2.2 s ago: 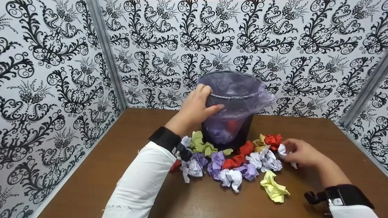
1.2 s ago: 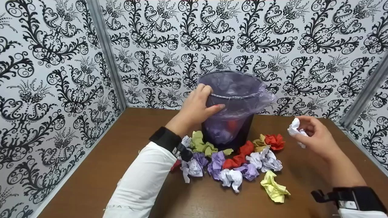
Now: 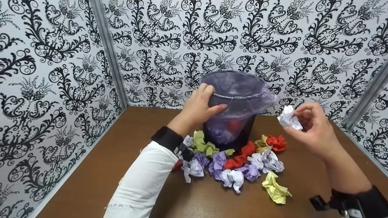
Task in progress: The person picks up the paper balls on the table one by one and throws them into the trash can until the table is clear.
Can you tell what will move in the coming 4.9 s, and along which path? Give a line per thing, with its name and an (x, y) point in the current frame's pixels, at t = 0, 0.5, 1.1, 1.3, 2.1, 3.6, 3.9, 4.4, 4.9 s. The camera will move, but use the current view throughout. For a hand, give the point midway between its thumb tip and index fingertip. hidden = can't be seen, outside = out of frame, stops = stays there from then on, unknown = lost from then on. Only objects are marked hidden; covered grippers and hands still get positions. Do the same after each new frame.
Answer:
white crumpled paper ball: (289, 119) (279, 72) (258, 39) (245, 46) hidden hidden hidden hidden hidden
right hand: (293, 121) (283, 83) (262, 52) (248, 56) (231, 86) (275, 130) (272, 137) (273, 145) (277, 147)

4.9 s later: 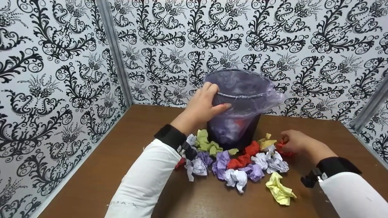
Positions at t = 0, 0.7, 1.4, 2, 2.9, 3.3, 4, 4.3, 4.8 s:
red crumpled paper ball: (283, 148) (299, 119) (292, 66) (254, 58) (224, 86) hidden hidden hidden hidden
right hand: (282, 148) (298, 123) (289, 67) (253, 58) (229, 78) (234, 78) (265, 114) (270, 136) (275, 180)

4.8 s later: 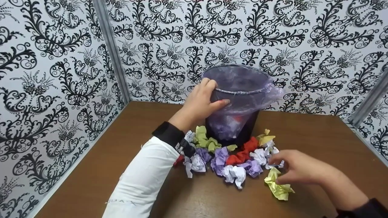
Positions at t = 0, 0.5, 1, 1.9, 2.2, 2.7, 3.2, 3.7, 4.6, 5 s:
pale yellow crumpled paper ball: (278, 186) (275, 187) (276, 185) (280, 182) (283, 173) (291, 154) (296, 94) (272, 56) (247, 66) (239, 88)
right hand: (274, 176) (271, 185) (273, 182) (277, 177) (279, 169) (286, 149) (294, 90) (271, 50) (247, 60) (242, 71)

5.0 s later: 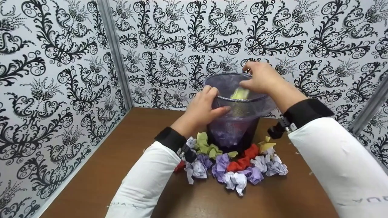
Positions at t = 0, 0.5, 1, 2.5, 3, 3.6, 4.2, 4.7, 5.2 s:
pale yellow crumpled paper ball: (240, 96) (239, 122) stops
lavender-white crumpled paper ball: (276, 166) (276, 166) (276, 166) (277, 166) (280, 167) (287, 164) (294, 153) (303, 133) (310, 99)
right hand: (243, 79) (252, 89) (280, 119) (275, 168) (280, 167) (286, 163) (293, 152) (303, 134) (311, 99)

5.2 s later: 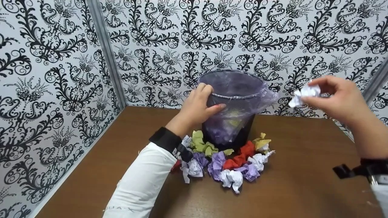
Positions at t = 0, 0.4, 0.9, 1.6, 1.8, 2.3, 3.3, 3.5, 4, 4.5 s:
lavender-white crumpled paper ball: (305, 95) (296, 66) (270, 47) (246, 64) (242, 72) (237, 95) hidden hidden hidden hidden
right hand: (306, 95) (298, 67) (273, 45) (247, 60) (243, 69) (238, 92) (270, 93) (272, 101) (264, 127) (262, 143)

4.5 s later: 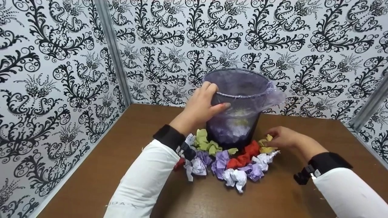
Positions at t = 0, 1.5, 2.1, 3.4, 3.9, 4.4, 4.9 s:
golden yellow crumpled paper ball: (267, 145) (308, 99) (300, 55) (232, 92) hidden hidden hidden
right hand: (266, 143) (310, 99) (302, 54) (234, 81) (234, 79) (250, 104) (257, 144)

